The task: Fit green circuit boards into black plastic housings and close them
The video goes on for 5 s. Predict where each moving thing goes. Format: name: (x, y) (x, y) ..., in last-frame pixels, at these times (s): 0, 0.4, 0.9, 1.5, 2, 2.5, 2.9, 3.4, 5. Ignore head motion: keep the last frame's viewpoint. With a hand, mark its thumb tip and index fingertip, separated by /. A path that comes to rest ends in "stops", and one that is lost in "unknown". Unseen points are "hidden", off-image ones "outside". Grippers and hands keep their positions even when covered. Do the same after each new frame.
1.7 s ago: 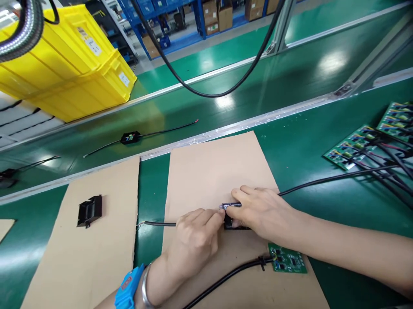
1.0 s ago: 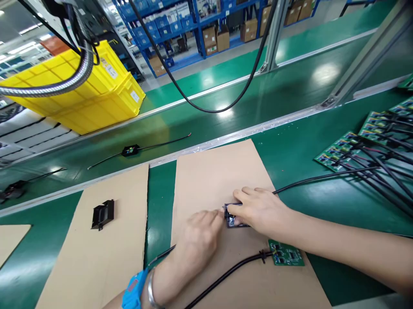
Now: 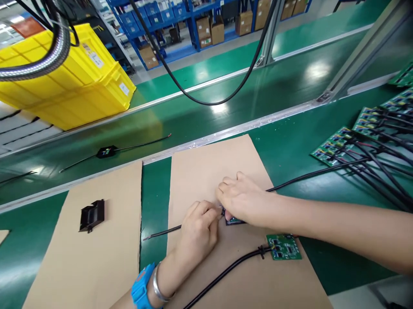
green circuit board with cables: (234, 218) (239, 209) (241, 201) (238, 200) (235, 201) (236, 200) (235, 198) (243, 206) (162, 129)
black plastic housing: (234, 220) (241, 212) (243, 202) (239, 201) (237, 202) (238, 202) (237, 200) (244, 206) (162, 130)
black plastic housing: (92, 215) (92, 215) (92, 215) (92, 215) (92, 215) (92, 215) (92, 215) (92, 215) (154, 209)
left hand: (214, 215)/(220, 218) (240, 236)/(246, 220) (236, 224)/(243, 220) (237, 224)/(243, 222) (235, 226)/(243, 222) (236, 228)/(244, 222) (234, 226)/(249, 213) (227, 226)/(239, 201) (167, 211)/(163, 192)
right hand: (225, 205)/(222, 202) (251, 227)/(242, 206) (255, 222)/(239, 201) (262, 200)/(260, 206) (266, 200)/(262, 211) (259, 205)/(259, 211) (261, 204)/(254, 206) (261, 199)/(253, 199) (286, 253)/(272, 235)

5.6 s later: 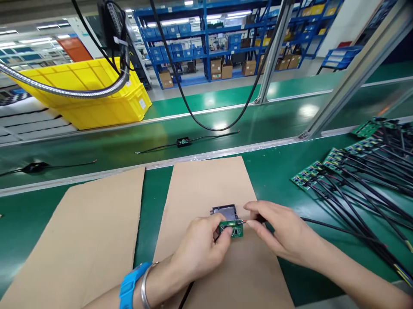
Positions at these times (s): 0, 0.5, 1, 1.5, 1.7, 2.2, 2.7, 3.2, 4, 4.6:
green circuit board with cables: (232, 228) (223, 213) (223, 219) (221, 220) (221, 219) (221, 220) (222, 220) (220, 222) (219, 220) (227, 216)
black plastic housing: (225, 213) (229, 220) (224, 220) (223, 218) (223, 218) (222, 218) (223, 219) (221, 219) (218, 219) (227, 216)
left hand: (231, 231)/(230, 239) (224, 223)/(218, 212) (217, 230)/(219, 211) (218, 230)/(219, 212) (218, 230)/(218, 212) (211, 215)/(208, 227) (201, 221)/(205, 228) (204, 220)/(206, 231) (207, 221)/(212, 223) (217, 232)/(223, 228)
right hand: (253, 224)/(244, 214) (233, 210)/(227, 210) (228, 217)/(228, 215) (227, 216)/(229, 218) (228, 216)/(228, 219) (223, 217)/(224, 218) (224, 213)/(223, 218) (225, 213)/(224, 217) (219, 232)/(223, 231) (238, 226)/(230, 201)

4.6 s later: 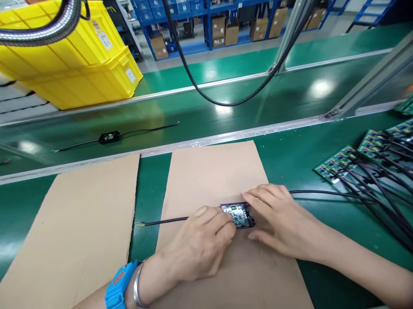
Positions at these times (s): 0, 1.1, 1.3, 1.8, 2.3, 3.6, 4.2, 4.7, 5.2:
green circuit board with cables: (237, 215) (237, 210) (237, 209) (234, 209) (238, 212) (239, 207) (236, 218) (229, 212) (210, 201)
black plastic housing: (238, 216) (238, 211) (238, 210) (236, 210) (239, 213) (240, 209) (236, 219) (229, 213) (211, 202)
left hand: (227, 236)/(233, 231) (231, 228)/(239, 223) (230, 229)/(239, 223) (226, 228)/(238, 225) (228, 230)/(241, 224) (243, 235)/(247, 213) (211, 224)/(216, 216) (210, 220)/(216, 218) (187, 196)/(194, 195)
right hand: (251, 229)/(242, 199) (256, 206)/(253, 215) (256, 205)/(260, 214) (261, 206)/(259, 219) (257, 211)/(252, 216) (258, 209)/(250, 212) (262, 204)/(255, 205) (220, 235)/(221, 225) (287, 181)/(276, 183)

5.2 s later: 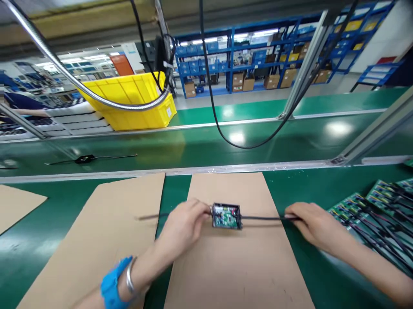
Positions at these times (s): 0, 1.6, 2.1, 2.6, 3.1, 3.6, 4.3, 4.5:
green circuit board with cables: (226, 216) hidden hidden hidden (147, 156) stops
black plastic housing: (226, 217) hidden hidden hidden (147, 156) stops
black plastic housing: hidden hidden hidden outside (251, 256) (249, 269) stops
black plastic housing: hidden hidden hidden hidden hidden hidden (228, 192) (236, 195)
black plastic housing: hidden hidden hidden hidden hidden hidden (192, 209) (199, 203)
black plastic housing: hidden hidden hidden outside (185, 264) (200, 235) (195, 192) (207, 191)
left hand: (205, 212)/(210, 212) outside unknown
right hand: (295, 215)/(285, 216) outside outside outside (270, 281)/(239, 250) (247, 253)/(228, 245) (233, 200)/(232, 195) (243, 202)/(241, 204)

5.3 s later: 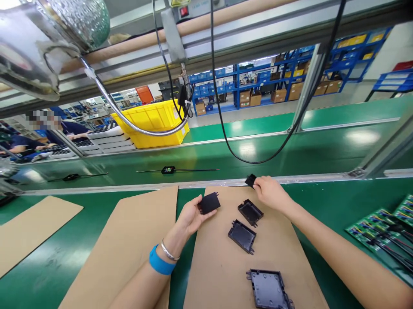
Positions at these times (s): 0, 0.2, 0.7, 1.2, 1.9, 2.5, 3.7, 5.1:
black plastic housing: (268, 289) (268, 289) (258, 290) hidden hidden (248, 282) stops
black plastic housing: (242, 235) (242, 235) (237, 243) hidden hidden (247, 255) stops
black plastic housing: (251, 180) (243, 197) (238, 211) stops
black plastic housing: (209, 203) (210, 193) (232, 192) (233, 200) (232, 196) stops
green circuit board with cables: hidden hidden hidden (396, 229) outside outside (335, 270) (308, 268)
green circuit board with cables: hidden hidden hidden hidden (396, 252) hidden outside (347, 286)
green circuit board with cables: hidden hidden hidden hidden outside hidden outside (317, 306)
left hand: (202, 196)/(208, 196) (207, 188)/(209, 187) (233, 194)/(231, 193) (232, 199)/(227, 197) outside unknown
right hand: (248, 189)/(252, 194) (248, 207)/(250, 209) (245, 286)/(247, 258) (358, 212)/(357, 204) outside outside/(385, 196) (356, 297)/(321, 259) (332, 289)/(318, 285)

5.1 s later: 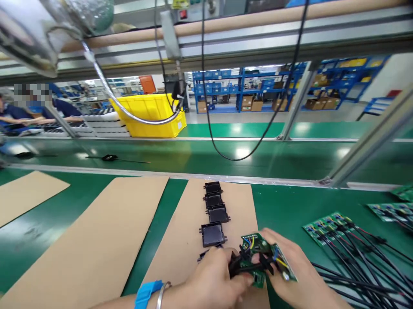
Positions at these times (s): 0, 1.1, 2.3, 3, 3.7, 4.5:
green circuit board with cables: (254, 247) (216, 219) (215, 215) (214, 216) (211, 216) (215, 217)
green circuit board with cables: (279, 262) (219, 257) stops
green circuit board with cables: (253, 275) (227, 271) hidden hidden hidden hidden
left hand: (257, 281)/(249, 281) (210, 225)/(212, 216) (209, 221)/(214, 209) (201, 216)/(204, 221) (202, 213)/(203, 220) (207, 215)/(213, 213)
right hand: (266, 262)/(255, 257) (224, 216)/(227, 222) (222, 216)/(221, 214) (220, 218)/(219, 216) (213, 219)/(216, 224) (218, 213)/(219, 213)

